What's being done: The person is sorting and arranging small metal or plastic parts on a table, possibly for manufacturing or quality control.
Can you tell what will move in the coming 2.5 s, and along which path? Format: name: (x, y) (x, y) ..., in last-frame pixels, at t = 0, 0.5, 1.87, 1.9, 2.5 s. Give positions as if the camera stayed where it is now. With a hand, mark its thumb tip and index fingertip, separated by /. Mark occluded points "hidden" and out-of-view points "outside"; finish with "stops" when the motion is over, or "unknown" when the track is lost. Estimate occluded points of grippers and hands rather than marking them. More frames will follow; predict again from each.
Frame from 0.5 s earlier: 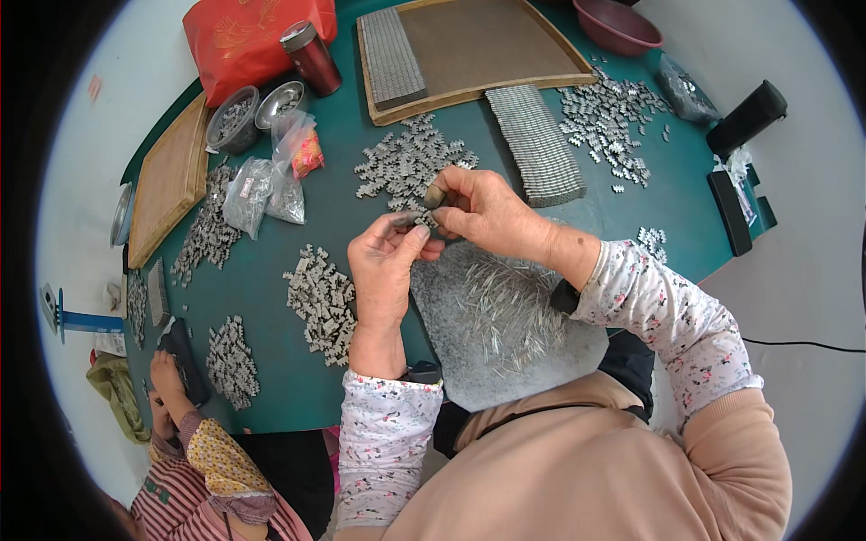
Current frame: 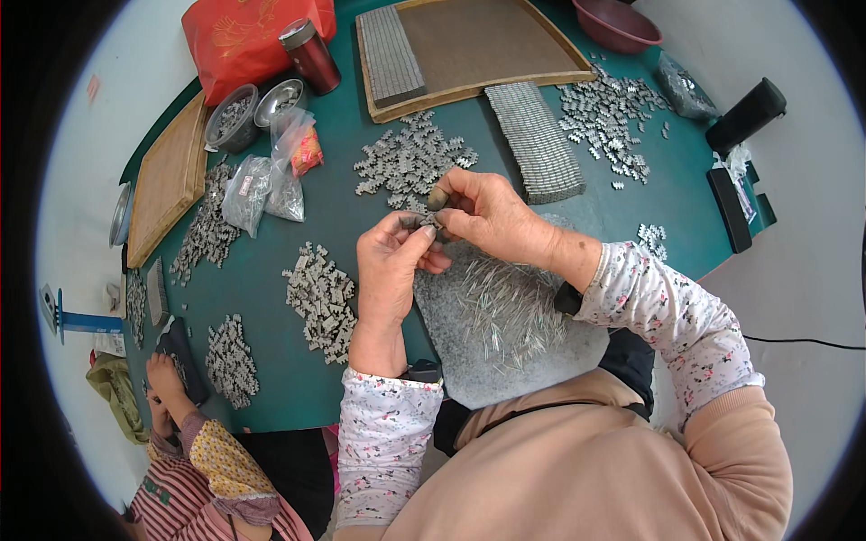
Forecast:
small metal watch-band link assembly: (425, 220) (387, 214) stops
small metal link: hidden (430, 180) (440, 221) stops
left hand: (429, 226)/(432, 224) (380, 213)/(385, 211) (394, 214)/(398, 212) (395, 213)/(398, 212) (400, 216)/(404, 216)
right hand: (442, 216)/(437, 208) (440, 191)/(430, 182) (465, 223)/(457, 215) (465, 223)/(457, 216) (456, 224)/(449, 219)

